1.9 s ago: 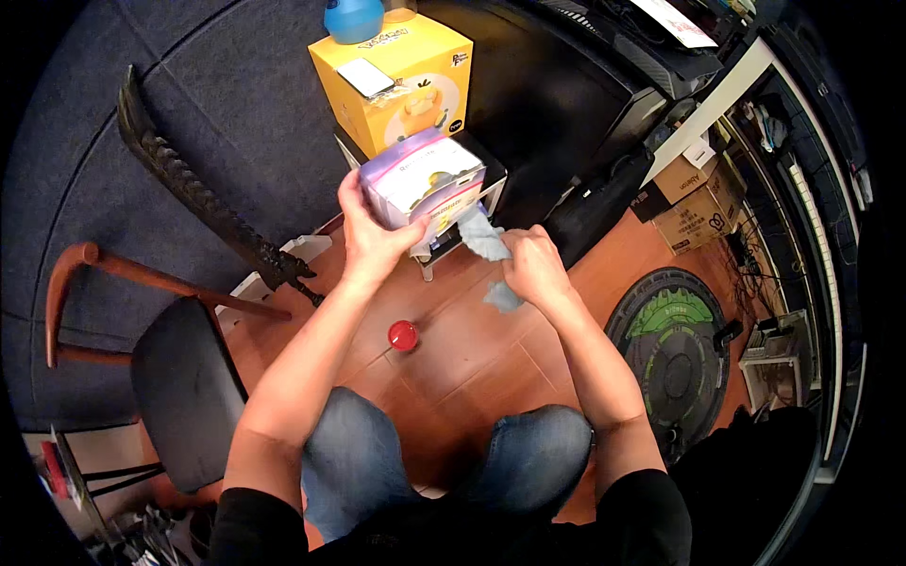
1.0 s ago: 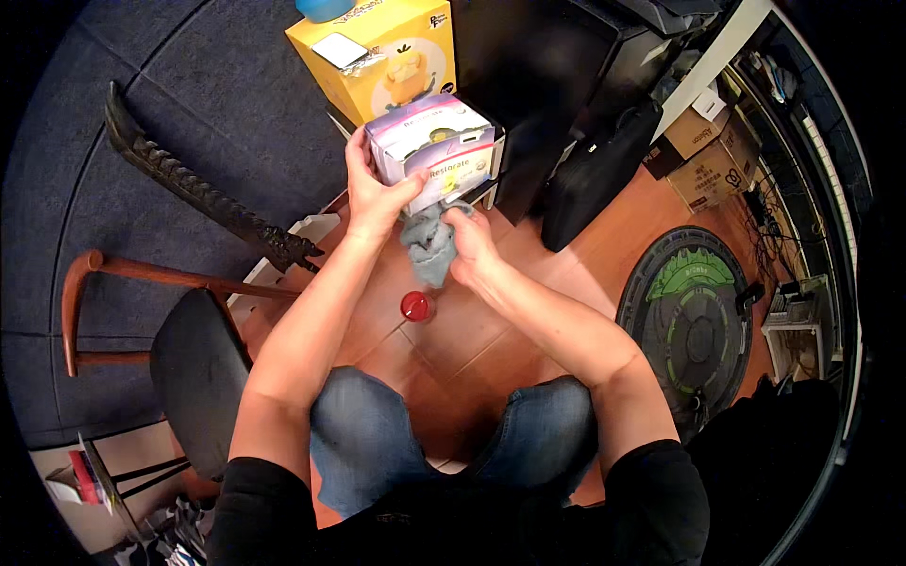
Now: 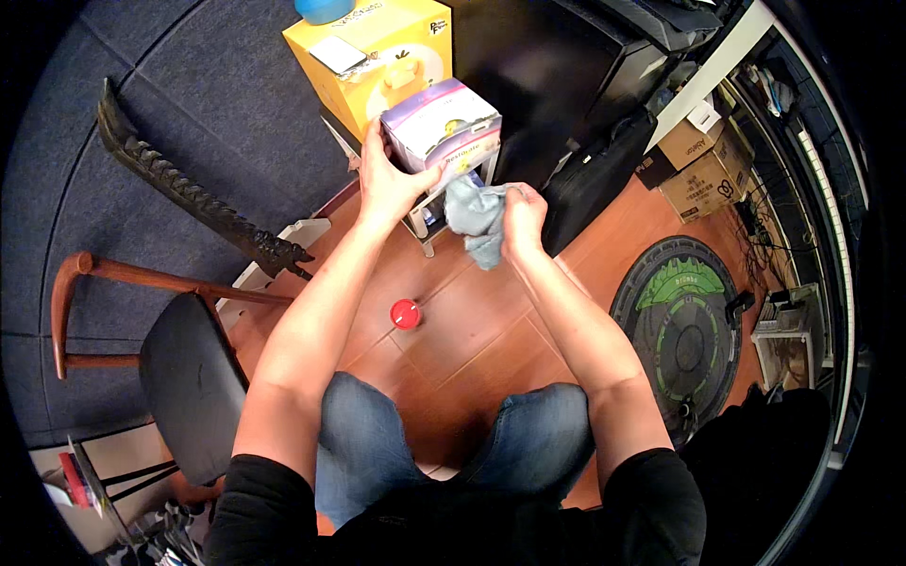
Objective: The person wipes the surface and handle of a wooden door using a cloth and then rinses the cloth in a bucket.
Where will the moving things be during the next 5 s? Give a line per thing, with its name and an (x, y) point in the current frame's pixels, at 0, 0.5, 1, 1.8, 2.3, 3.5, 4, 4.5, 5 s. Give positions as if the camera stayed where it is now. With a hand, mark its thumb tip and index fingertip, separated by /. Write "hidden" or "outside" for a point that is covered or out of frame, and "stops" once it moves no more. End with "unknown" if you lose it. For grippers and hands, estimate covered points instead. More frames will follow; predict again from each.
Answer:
light blue cleaning cloth: (476, 216) (479, 244) (492, 284) (487, 273) (478, 248) outside (324, 70) (429, 55) (517, 128)
red-lidded canister: (406, 314) (406, 314) (409, 320) (382, 160) (385, 151) (393, 156) stops
small white packet in clear wrapper: (338, 55) (338, 55) (338, 55) (338, 55) (338, 55) (289, 76) (288, 80) (282, 85) (414, 117)
left hand: (445, 160)/(382, 111) (404, 165)/(365, 154) (402, 332)/(418, 313) (394, 177)/(349, 125) (399, 177)/(360, 145) (301, 92)/(306, 91) (299, 91)/(307, 86) (286, 98)/(298, 93) (408, 124)/(406, 149)
right hand: (508, 187)/(498, 186) (488, 212)/(473, 209) (487, 258)/(475, 259) (485, 247)/(470, 247) (485, 216)/(470, 210) (388, 12)/outside (327, 58)/(304, 53) (425, 19)/(432, 17) (547, 75)/(539, 62)

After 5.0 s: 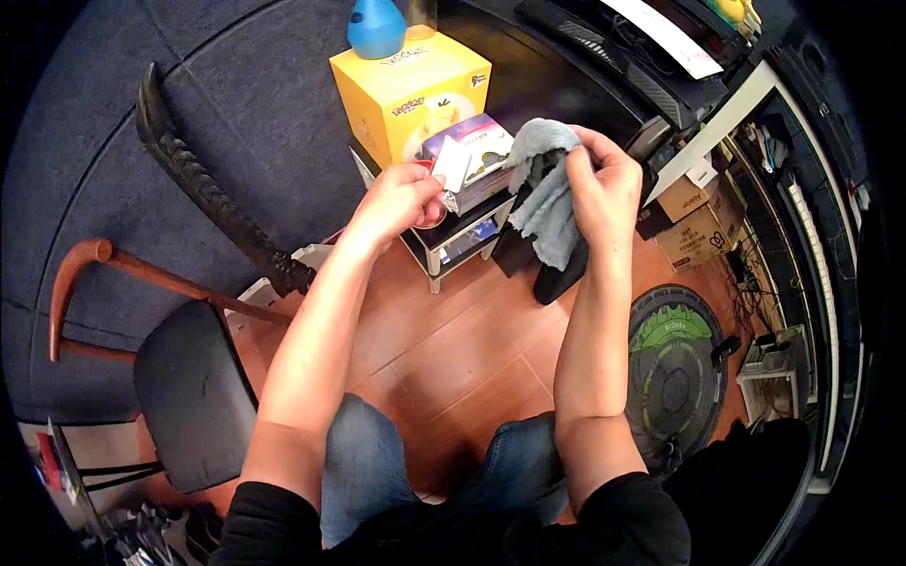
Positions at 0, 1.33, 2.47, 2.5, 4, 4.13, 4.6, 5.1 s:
light blue cleaning cloth: (544, 187) (453, 47) (382, 75) (387, 73) (498, 158) (511, 160) (531, 158) (499, 80)
blue spray bottle: (377, 27) (364, 12) (295, 100) (298, 94) (361, 8) stops
glass jar with wooden lid: (418, 14) (418, 14) (418, 14) (418, 14) (423, 12) (416, 14) outside (384, 11)
left hand: (445, 171)/(441, 194) (393, 32)/(331, 21) (328, 115)/(279, 106) (329, 109)/(279, 101) outside outside outside (401, 6)/outside
right hand: (576, 143)/(569, 129) (460, 33)/(471, 15) (417, 72)/(385, 64) (426, 71)/(396, 62) (532, 160)/(522, 118) (539, 164)/(530, 121) (553, 163)/(547, 121) (521, 86)/(526, 47)

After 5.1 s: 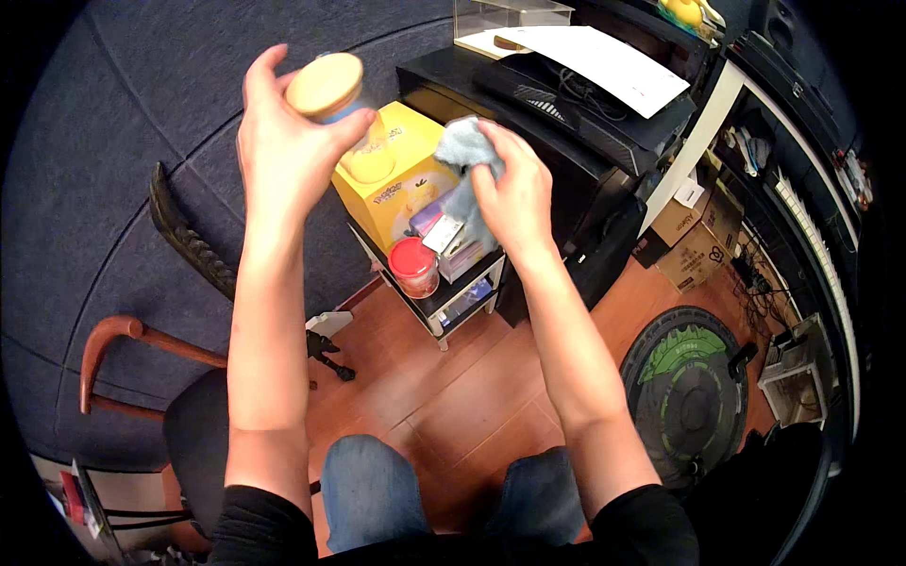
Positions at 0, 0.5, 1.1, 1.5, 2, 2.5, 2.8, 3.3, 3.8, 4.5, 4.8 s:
light blue cleaning cloth: (464, 158) (393, 97) (429, 68) (429, 57) (425, 80) (506, 104) (562, 161) (569, 180) (579, 215) (565, 235) (522, 243)
glass jar with wooden lid: (347, 120) (359, 230) (370, 239) (372, 237) (375, 236) (373, 239) (370, 236) (362, 151) (401, 82) (394, 80) (391, 79)
left hand: (361, 111)/(285, 50) (364, 225)/(355, 163) (372, 233)/(363, 175) (373, 238)/(360, 177) (378, 240)/(364, 178) (376, 240)/(363, 179) (376, 236)/(364, 172) (378, 151)/(357, 92) (413, 56)/(387, 34) (438, 53)/(436, 6) (412, 240)/(366, 207)
right hand: (485, 161)/(485, 122) (404, 123)/(384, 99) (449, 28)/(447, 18) (424, 62)/(443, 39) (430, 87)/(430, 77) (488, 124)/(492, 119) (582, 171)/(587, 171) (598, 200)/(596, 155) (601, 235)/(600, 192) (589, 248)/(581, 208) (546, 242)/(534, 212)

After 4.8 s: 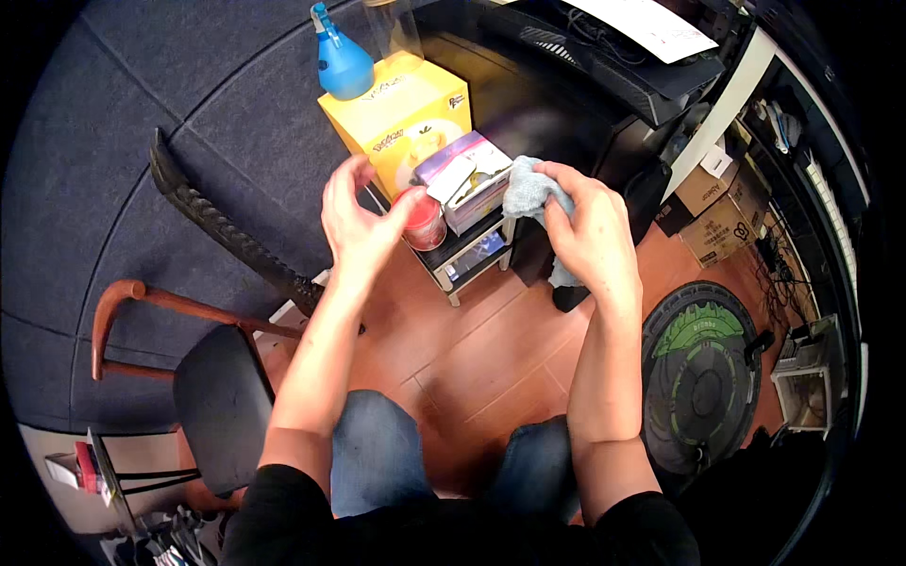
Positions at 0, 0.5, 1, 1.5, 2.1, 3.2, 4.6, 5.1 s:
light blue cleaning cloth: (532, 195) (526, 203) (511, 208) (522, 201) (504, 192) (599, 411) hidden hidden
small white packet in clear wrapper: (452, 178) (452, 178) (463, 174) (432, 111) (386, 101) (386, 101) hidden hidden
left hand: (416, 190)/(368, 156) (444, 231)/(403, 202) (459, 195)/(446, 172) (423, 127)/(411, 101) (434, 139)/(416, 113) (309, 327)/(334, 268) unknown
right hand: (558, 195)/(547, 162) (550, 204)/(539, 173) (534, 210)/(523, 182) (546, 206)/(535, 175) (518, 185)/(507, 150) unknown

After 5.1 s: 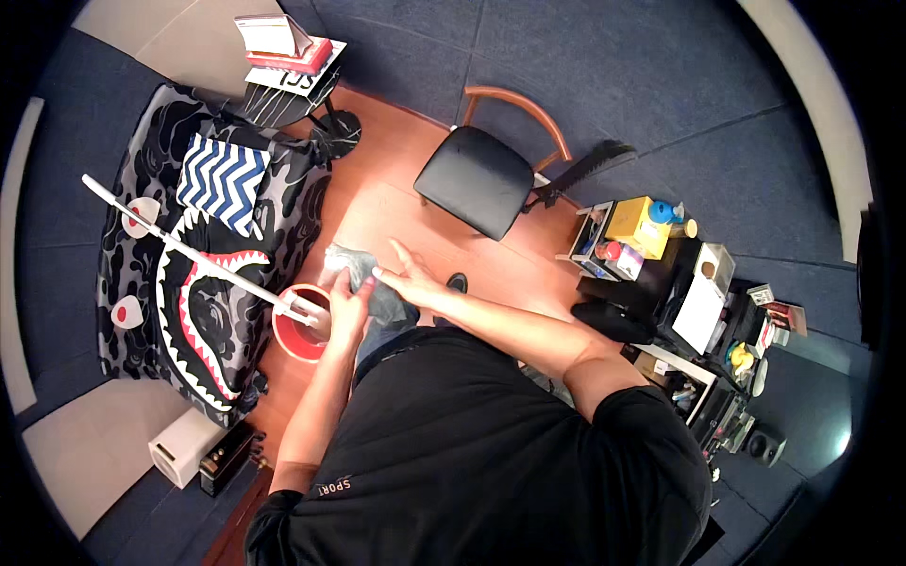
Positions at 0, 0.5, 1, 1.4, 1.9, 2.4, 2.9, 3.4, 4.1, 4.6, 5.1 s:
light blue cleaning cloth: (362, 279) (344, 265) (314, 295) (301, 330) (262, 373) (269, 394) (245, 440) (251, 497) (255, 545) outside outside
left hand: (369, 275)/(365, 263) (342, 279)/(320, 254) (332, 313)/(314, 311) (302, 340)/(296, 333) (235, 377)/(239, 372) (258, 406)/(257, 406) (248, 449)/(240, 445) (251, 504)/(245, 500) (262, 550)/(266, 544) outside outside
right hand: (375, 270)/(394, 239) (332, 260)/(330, 261) (303, 291)/(297, 287) (286, 327)/(283, 326) (250, 378)/(249, 370) (254, 390)/(259, 390) (227, 439)/(226, 446) (240, 504)/(250, 503) (251, 551)/(259, 551) outside outside

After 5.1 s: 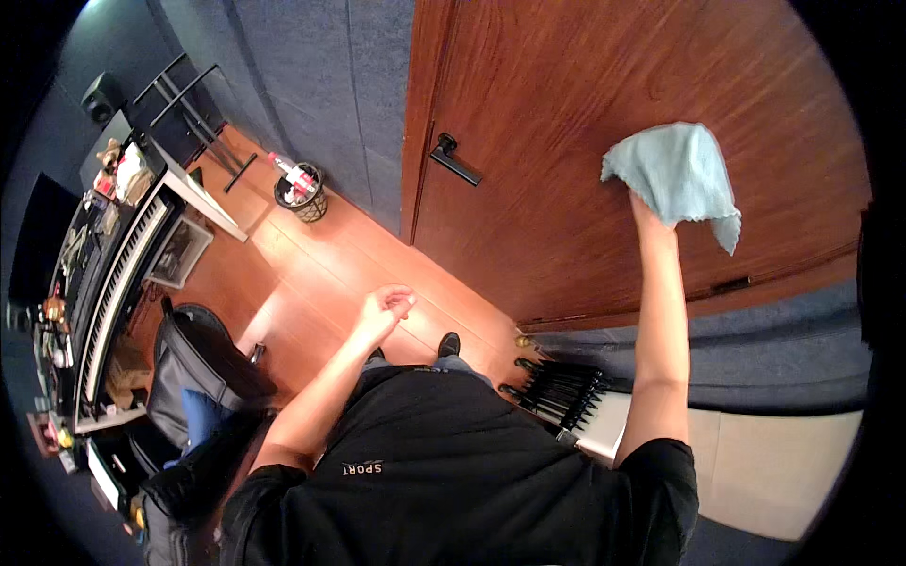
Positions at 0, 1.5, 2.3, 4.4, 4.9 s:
light blue cleaning cloth: (675, 175) (515, 199) outside (665, 0) hidden
left hand: (415, 296)/(411, 289) (392, 292)/(389, 289) (385, 280)/(384, 279) (461, 298)/(461, 296) (462, 296)/(463, 296)
right hand: (633, 155)/(649, 140) (499, 200)/(502, 183) outside (658, 9)/outside unknown

